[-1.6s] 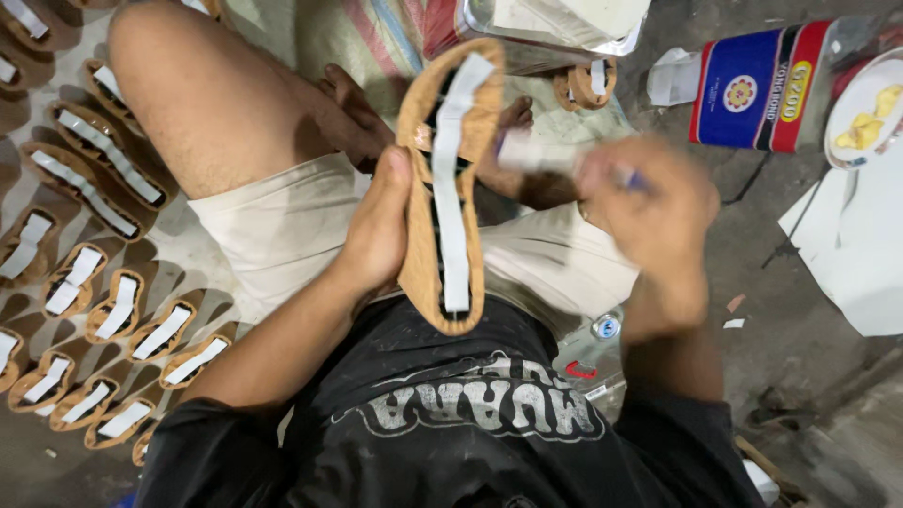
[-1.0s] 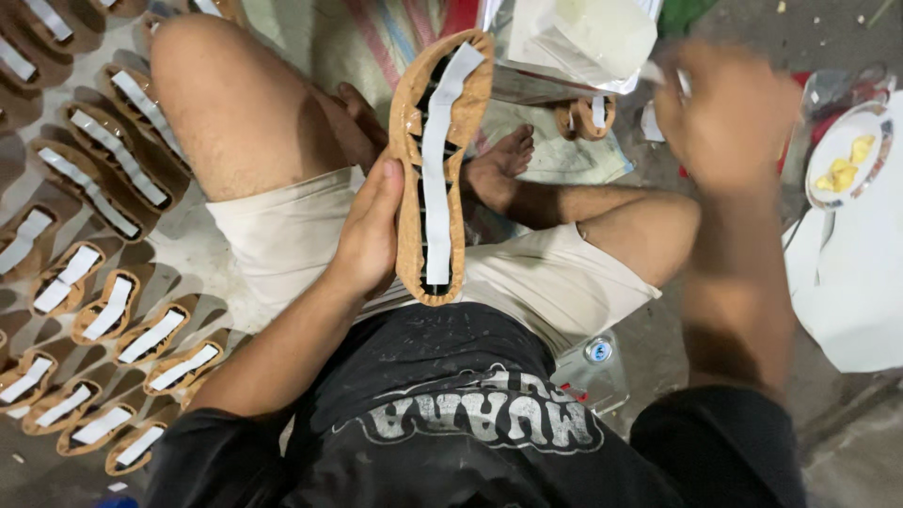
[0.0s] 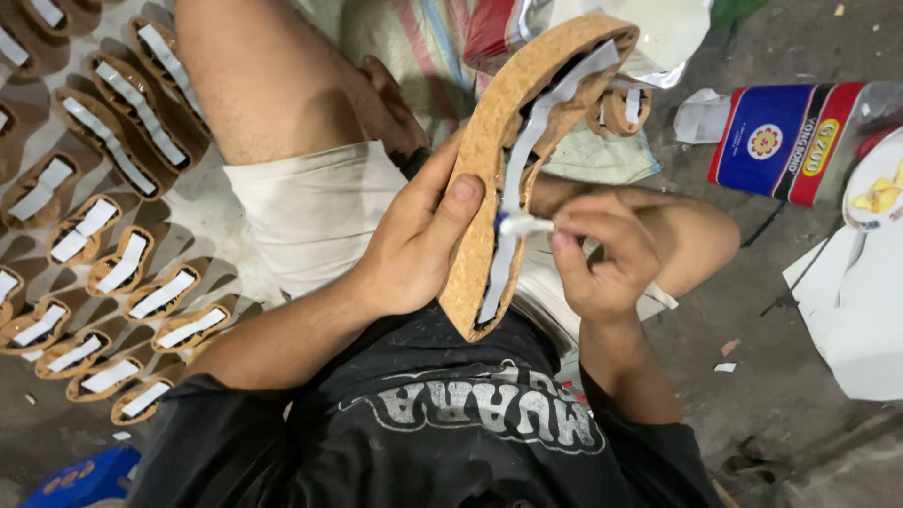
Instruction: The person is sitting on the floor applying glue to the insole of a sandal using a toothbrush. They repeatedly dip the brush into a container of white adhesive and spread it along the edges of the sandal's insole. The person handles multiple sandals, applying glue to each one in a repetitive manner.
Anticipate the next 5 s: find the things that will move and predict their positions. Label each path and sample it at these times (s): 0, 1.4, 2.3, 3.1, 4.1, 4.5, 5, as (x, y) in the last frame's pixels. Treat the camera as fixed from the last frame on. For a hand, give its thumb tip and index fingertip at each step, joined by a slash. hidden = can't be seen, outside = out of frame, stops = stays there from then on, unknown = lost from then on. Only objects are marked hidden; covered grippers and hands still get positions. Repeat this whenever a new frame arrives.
white and blue toothbrush: (555, 227) hidden (555, 207) (557, 227) (661, 159) (702, 132) (572, 189)
cork wedge sandal sole with white strip: (515, 169) (487, 123) (516, 131) (508, 138) (514, 165) (466, 179) (499, 200)
left hand: (473, 183)/(492, 119) (433, 131)/(472, 143) (467, 158)/(481, 102) (463, 146)/(495, 108) (434, 240)/(473, 126) (380, 154)/(429, 99) (459, 224)/(487, 136)
right hand: (557, 228)/(567, 219) (710, 17)/(714, 5) (556, 225)/(563, 212) (561, 228)/(572, 220) (705, 42)/(712, 33) (701, 154)/(708, 146) (574, 203)/(584, 187)

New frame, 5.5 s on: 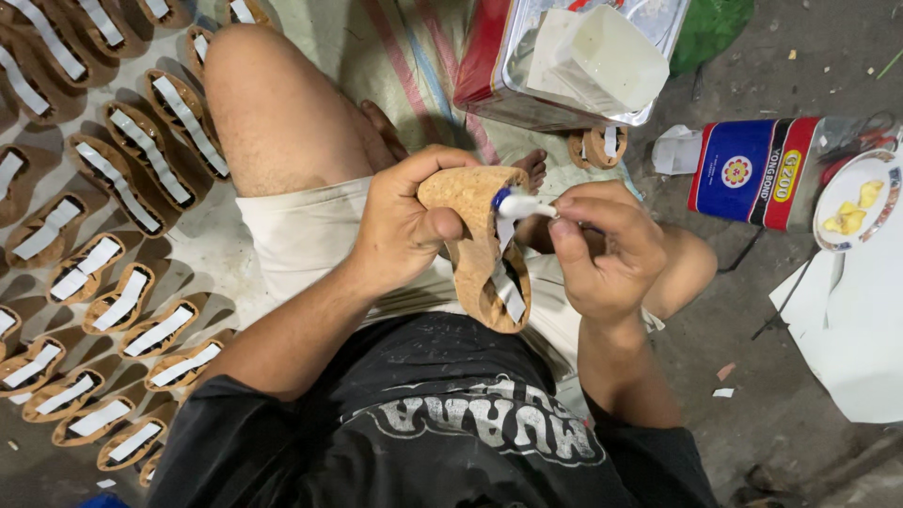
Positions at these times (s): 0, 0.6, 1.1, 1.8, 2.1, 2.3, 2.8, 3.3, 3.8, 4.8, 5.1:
white and blue toothbrush: (553, 212) (560, 205) (555, 251) (622, 175) (645, 149) (588, 202) (571, 199) (547, 232) (567, 254) (612, 247) (590, 288)
cork wedge sandal sole with white strip: (483, 243) (485, 270) (493, 265) (444, 203) (476, 200) (503, 207) (507, 216) (509, 198) (513, 214) (515, 197) (507, 190)
left hand: (449, 230)/(478, 175) (446, 201)/(489, 178) (445, 156)/(494, 167) (425, 179)/(462, 184) (450, 173)/(460, 135) (475, 184)/(478, 134) (481, 196)/(476, 137) (479, 192)/(461, 123) (481, 203)/(470, 132) (495, 212)/(491, 125) (477, 198)/(466, 119)
right hand: (560, 219)/(572, 207) (569, 208)/(580, 193) (569, 244)/(574, 231) (653, 83)/(650, 70) (657, 162)/(660, 150) (595, 213)/(605, 198) (574, 207)/(588, 198) (551, 237)/(565, 229) (573, 251)/(586, 244) (585, 215)/(577, 163) (570, 247)/(549, 229)

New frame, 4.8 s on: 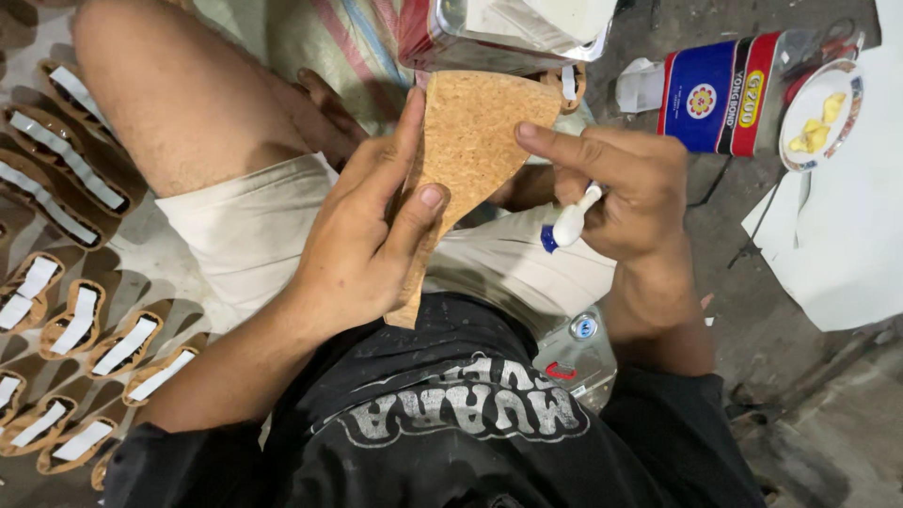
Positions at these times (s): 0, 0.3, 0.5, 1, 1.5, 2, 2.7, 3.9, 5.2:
white and blue toothbrush: (580, 209) (564, 255) (570, 146) (489, 152) outside (550, 149) (483, 217) (589, 55) (478, 216)
cork wedge sandal sole with white strip: (463, 169) (455, 161) (391, 133) (332, 90) (423, 110) (425, 111) (440, 120) (410, 117) (401, 95)
left hand: (440, 191)/(418, 89) (422, 175)/(395, 85) (355, 118)/(364, 65) (287, 110)/(362, 93) (352, 128)/(411, 107) (353, 145)/(380, 89) (365, 167)/(388, 98) (338, 131)/(396, 108) (304, 165)/(361, 120)
right hand: (548, 175)/(526, 118) (538, 212)/(510, 197) (521, 161)/(505, 147) (470, 176)/(477, 162) outside (560, 167)/(561, 150) (492, 213)/(494, 203) (588, 79)/(588, 60) (490, 222)/(487, 205)

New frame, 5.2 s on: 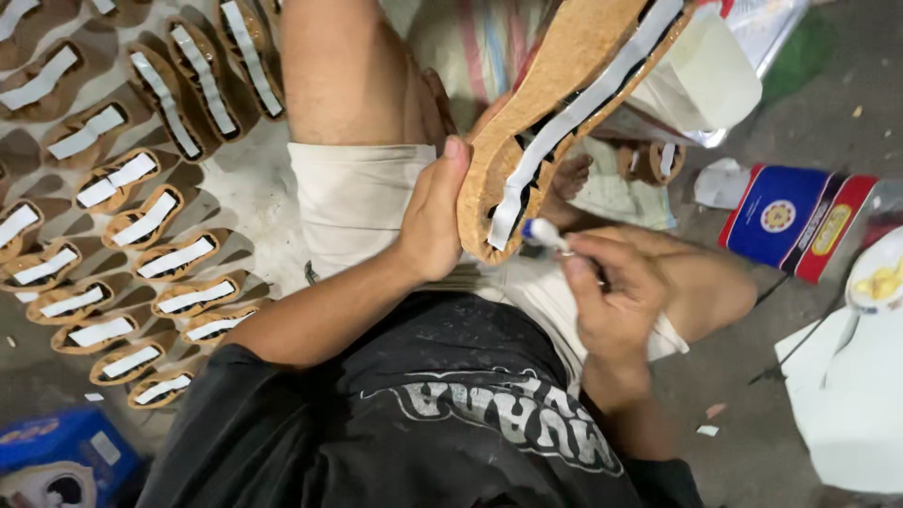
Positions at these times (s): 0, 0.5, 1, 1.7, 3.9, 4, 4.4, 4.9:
white and blue toothbrush: (567, 251) (555, 269) (557, 269) (555, 308) hidden hidden (758, 189) (780, 261)
cork wedge sandal sole with white strip: (564, 120) (597, 142) (588, 151) (554, 157) outside outside outside outside
cork wedge sandal sole with white strip: (666, 161) (666, 161) (666, 161) (666, 161) hidden hidden hidden (786, 223)
left hand: (457, 143)/(509, 126) (487, 153)/(537, 122) (485, 156)/(539, 134) (451, 165)/(508, 100) (377, 32)/(349, 26) (392, 43)/(367, 31) (366, 65)/(355, 50) (523, 104)/(516, 60)
right hand: (575, 261)/(582, 245) (563, 259)/(572, 250) (564, 260)/(570, 253) (568, 298)/(574, 289) (821, 246)/(836, 256) (797, 201)/(823, 202) (681, 192)/(726, 197) (724, 226)/(752, 240)

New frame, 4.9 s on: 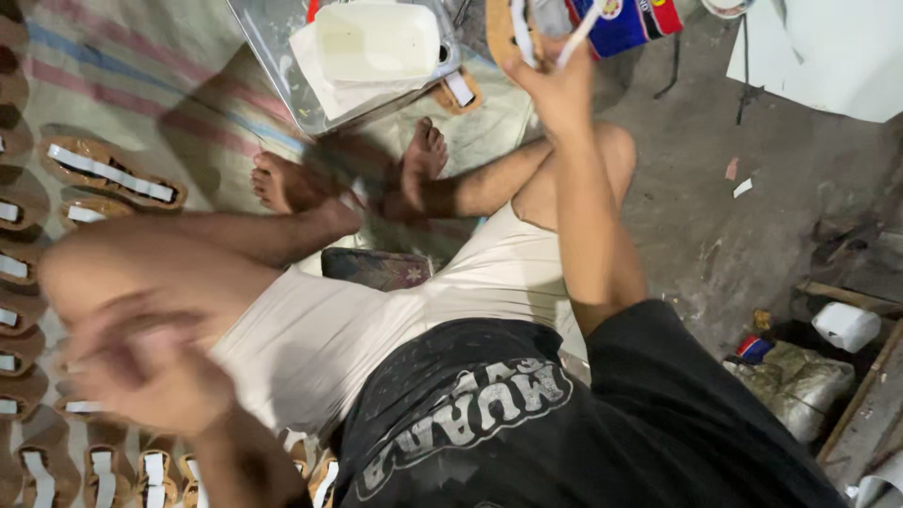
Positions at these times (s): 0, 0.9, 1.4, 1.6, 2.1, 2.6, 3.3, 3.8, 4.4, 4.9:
white and blue toothbrush: (581, 31) outside (423, 168) (389, 207) (386, 209) (399, 250) (430, 296) (422, 275) (412, 252) (411, 258)
cork wedge sandal sole with white strip: (516, 31) (362, 278) (356, 283) (347, 307) (328, 324) (322, 318) (334, 271) (321, 253) (314, 281) (298, 292)
left hand: (161, 315)/(131, 296) (303, 266)/(367, 246) (289, 268)/(335, 219) (294, 292)/(320, 222) (293, 309)/(316, 235) (292, 309)/(314, 233) (266, 263)/(314, 221) (286, 260)/(327, 230) (303, 294)/(306, 231) (296, 304)/(291, 237)
right hand: (508, 66)/(546, 41) outside (440, 175)/(430, 156) (405, 214)/(398, 197) (401, 218)/(392, 209) (413, 246)/(404, 241) (448, 274)/(436, 271) (413, 8)/outside (422, 249)/(414, 235) (419, 256)/(413, 250)

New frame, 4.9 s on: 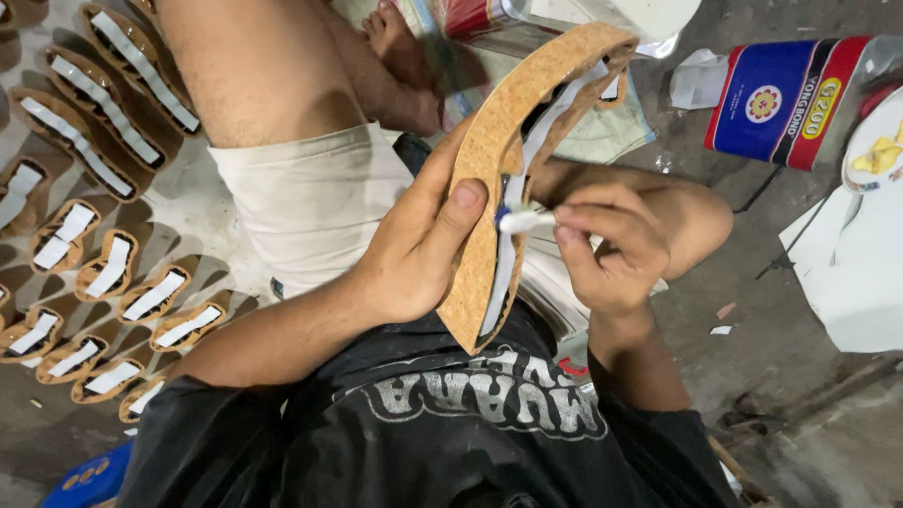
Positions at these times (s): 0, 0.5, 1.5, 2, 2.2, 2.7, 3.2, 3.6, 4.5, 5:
white and blue toothbrush: (555, 219) (540, 273) (539, 331) (700, 289) (666, 58) (689, 35) (541, 237) (540, 227) (646, 317) (548, 313)
cork wedge sandal sole with white strip: (511, 181) (488, 160) (480, 154) (490, 150) (449, 158) (441, 115) (479, 128) (482, 135) (504, 135) (516, 152)
left hand: (473, 188)/(485, 115) (462, 173)/(466, 101) (441, 155)/(446, 72) (442, 169)/(446, 92) (405, 139)/(439, 114) (392, 123)/(428, 95) (451, 158)/(449, 78) (455, 163)/(445, 85) (469, 160)/(464, 82) (487, 172)/(489, 92)
right hand: (559, 222)/(569, 214) (554, 268)/(563, 253) (515, 287)/(510, 249) (624, 212)/(669, 159) (662, 79)/(683, 42) (708, 60)/(709, 43) (549, 236)/(556, 221) (544, 231)/(556, 221) (586, 239)/(651, 179) (545, 214)/(555, 190)

